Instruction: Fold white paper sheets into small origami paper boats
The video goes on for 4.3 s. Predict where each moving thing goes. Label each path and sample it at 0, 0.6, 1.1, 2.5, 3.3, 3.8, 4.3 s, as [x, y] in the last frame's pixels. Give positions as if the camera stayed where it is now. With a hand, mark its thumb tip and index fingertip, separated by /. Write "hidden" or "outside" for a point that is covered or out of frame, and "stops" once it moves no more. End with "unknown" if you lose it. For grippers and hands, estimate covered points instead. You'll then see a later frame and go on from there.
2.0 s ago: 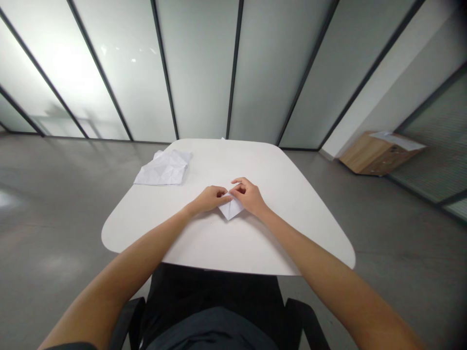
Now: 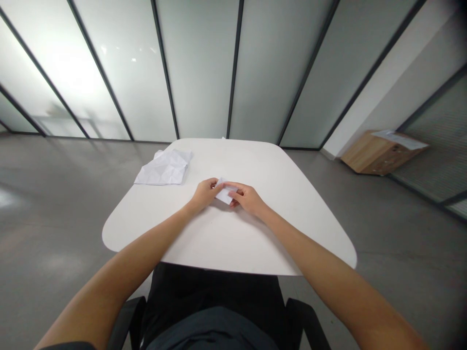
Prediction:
left hand: [225, 184]/[223, 188] [224, 183]/[222, 187] [225, 188]/[221, 179] [221, 203]/[221, 194] [220, 194]/[220, 195] stops
right hand: [228, 194]/[224, 183] [227, 198]/[224, 190] [231, 193]/[229, 187] [234, 200]/[230, 198] [234, 196]/[232, 197] [235, 195]/[232, 190] [235, 194]/[230, 192]

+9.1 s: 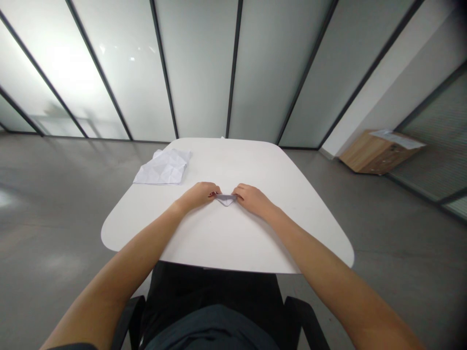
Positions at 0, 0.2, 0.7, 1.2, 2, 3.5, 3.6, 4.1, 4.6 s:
left hand: [213, 196]/[220, 196] [213, 196]/[221, 198] [222, 199]/[220, 199] [227, 200]/[224, 199] [225, 203]/[220, 197] [227, 195]/[229, 185] [227, 195]/[229, 185] [225, 193]/[228, 187] [222, 192]/[225, 189]
right hand: [239, 196]/[233, 197] [240, 196]/[232, 197] [237, 197]/[232, 199] [227, 199]/[226, 200] [230, 199]/[231, 201] [231, 189]/[229, 177] [230, 188]/[228, 179] [230, 189]/[225, 179] [234, 193]/[225, 191]

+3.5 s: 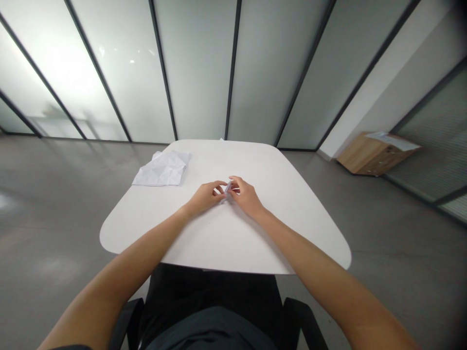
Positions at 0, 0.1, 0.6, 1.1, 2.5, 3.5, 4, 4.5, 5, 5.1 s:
left hand: [226, 196]/[228, 186] [226, 196]/[228, 186] [224, 195]/[226, 188] [221, 194]/[223, 191] [225, 200]/[222, 197] [225, 194]/[226, 181] [225, 189]/[225, 189] [220, 184]/[219, 183] [213, 180]/[214, 179] [212, 181]/[215, 181]
right hand: [230, 191]/[228, 179] [229, 190]/[227, 180] [229, 191]/[224, 181] [233, 195]/[224, 192] [226, 199]/[226, 200] [229, 193]/[226, 181] [230, 191]/[227, 190] [232, 189]/[231, 186] [236, 187]/[232, 186] [236, 188]/[232, 187]

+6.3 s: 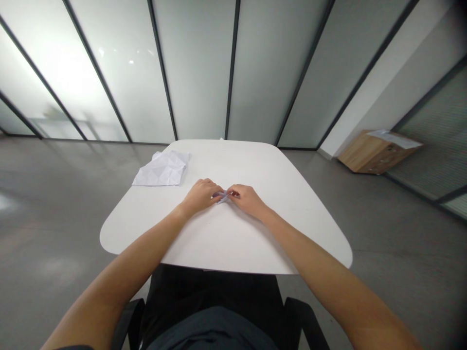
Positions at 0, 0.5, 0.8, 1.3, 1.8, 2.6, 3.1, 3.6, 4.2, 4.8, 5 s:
small folded white paper boat: [223, 195] [223, 197] [223, 195] [223, 190] [225, 192] [224, 190] [225, 191] [226, 186] [289, 168] [287, 164] [288, 164]
left hand: [221, 197]/[225, 194] [220, 196]/[219, 198] [222, 204]/[222, 193] [224, 195]/[221, 177] [223, 194]/[222, 183] [219, 192]/[218, 185] [215, 193]/[214, 192] [214, 190]/[214, 178] [214, 191]/[215, 187] [215, 192]/[216, 190] [215, 192]/[217, 190]
right hand: [230, 196]/[226, 196] [230, 198]/[227, 198] [232, 194]/[231, 194] [227, 197]/[230, 189] [229, 195]/[228, 192] [231, 194]/[228, 189] [237, 191]/[234, 191] [242, 187]/[239, 185] [297, 175]/[297, 173] [296, 170]/[296, 169] [296, 170]/[299, 166]

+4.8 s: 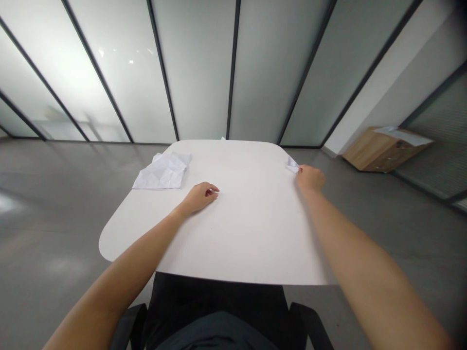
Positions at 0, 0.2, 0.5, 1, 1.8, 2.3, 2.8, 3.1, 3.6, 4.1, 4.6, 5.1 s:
creased white paper sheet: [164, 172] [164, 172] [164, 172] [163, 169] [165, 171] [205, 180] [221, 188] [223, 191] [225, 194] stops
left hand: [217, 195]/[218, 193] [217, 195]/[219, 192] [215, 193]/[217, 191] [183, 185]/[178, 171] [177, 171]/[178, 168] [230, 205]/[227, 197] [238, 215]/[241, 206] [221, 195]/[224, 193] [214, 200]/[216, 190] [209, 198]/[210, 190] [208, 198]/[207, 182] [205, 187]/[206, 175]
right hand: [301, 171]/[301, 169] [301, 171]/[305, 166] [281, 168]/[279, 169] [250, 188]/[252, 187] [249, 187]/[251, 186] [249, 187]/[252, 187] [241, 190]/[238, 183] [240, 196]/[238, 189] [243, 198]/[240, 189] [247, 199]/[243, 189] [250, 191]/[248, 182] [249, 193]/[245, 183]

